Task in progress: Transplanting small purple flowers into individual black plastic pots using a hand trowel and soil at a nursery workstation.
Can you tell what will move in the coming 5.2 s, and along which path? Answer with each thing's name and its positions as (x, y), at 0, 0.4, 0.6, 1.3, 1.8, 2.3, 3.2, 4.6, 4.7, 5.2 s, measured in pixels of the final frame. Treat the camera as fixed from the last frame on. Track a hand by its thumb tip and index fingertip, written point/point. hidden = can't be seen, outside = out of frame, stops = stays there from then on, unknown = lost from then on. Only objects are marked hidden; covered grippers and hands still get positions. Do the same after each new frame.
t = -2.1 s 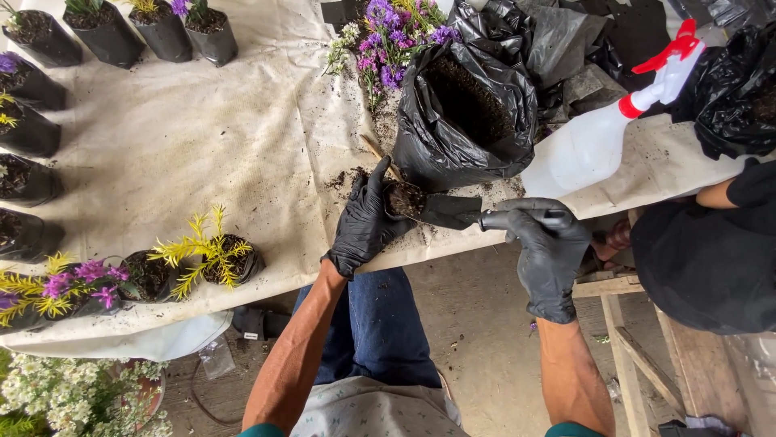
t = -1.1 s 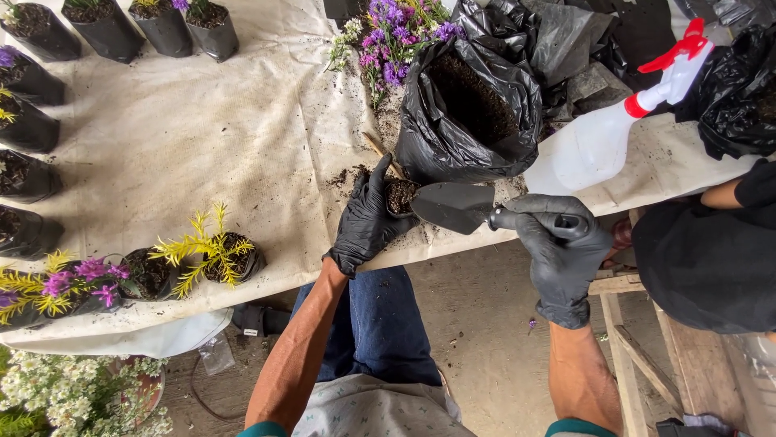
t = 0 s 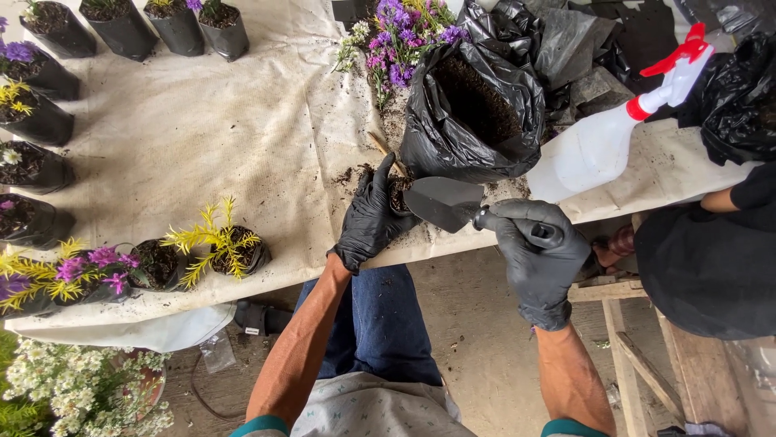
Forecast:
black hand trowel: (467, 211) (453, 209) (462, 213) (548, 166) (495, 113) (520, 120) (470, 215) (466, 233) (484, 224) (525, 147)
left hand: (419, 218)/(389, 157) (415, 219)/(391, 159) (419, 220)/(391, 156) (427, 218)/(394, 154) (425, 220)/(395, 152) (424, 220)/(396, 154) (425, 219)/(392, 155) (420, 220)/(395, 158) (420, 221)/(396, 157) (408, 208)/(371, 148)
right hand: (483, 216)/(492, 213) (472, 215)/(479, 213) (482, 216)/(490, 215) (578, 185)/(592, 183) (508, 113)/(518, 109) (544, 131)/(559, 125) (501, 232)/(509, 228) (508, 241)/(514, 240) (525, 234)/(534, 234) (521, 156)/(541, 142)

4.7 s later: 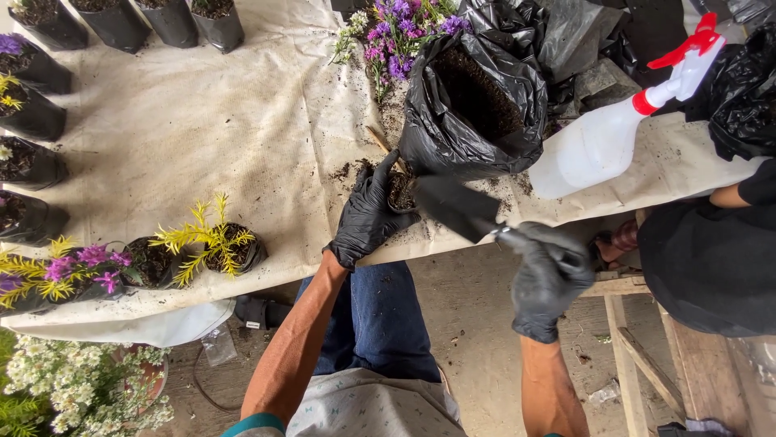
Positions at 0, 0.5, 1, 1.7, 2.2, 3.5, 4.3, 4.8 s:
black hand trowel: (483, 221) (525, 142) (530, 148) stops
small black plastic pot of soil: (403, 194) (383, 187) (360, 183) (352, 188) (350, 190) stops
thin wooden stick: (395, 157) (395, 157) (395, 154) (409, 141) (353, 158) (347, 162) (341, 166) (346, 172)
left hand: (418, 218)/(393, 152) (405, 205)/(367, 143) (387, 197)/(338, 137) (376, 204)/(328, 145) stops
right hand: (523, 232)/(533, 232) (521, 151)/(541, 137) (409, 175)/(412, 155) (416, 132)/(417, 128) (365, 149)/(368, 146) (354, 161)/(358, 159) (350, 163)/(352, 169) (337, 163)/(349, 167)

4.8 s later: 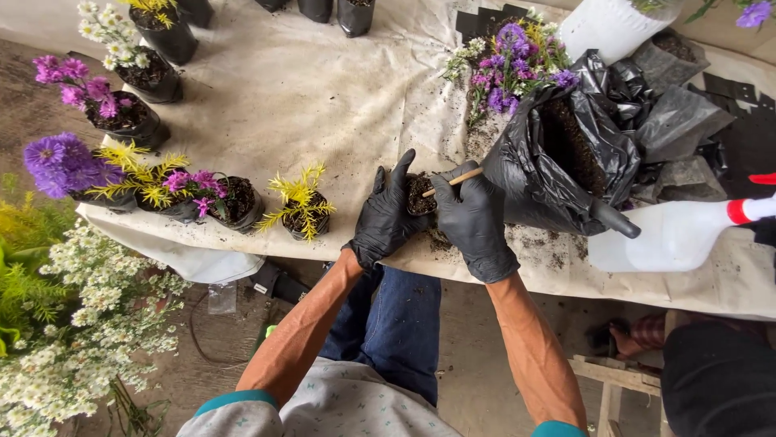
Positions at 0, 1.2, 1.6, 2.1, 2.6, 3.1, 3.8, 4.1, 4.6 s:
thin wooden stick: (451, 182) (445, 181) (448, 186) (440, 171) (453, 185) (457, 191) (450, 179) (447, 182) (477, 181)
right hand: (430, 170)/(440, 177) (424, 174)/(438, 183) (429, 183)/(438, 188) (425, 177)/(434, 180) (434, 184)/(438, 188) (438, 188)/(445, 192) (428, 176)/(437, 181) (426, 178)/(436, 183) (465, 175)/(470, 176)

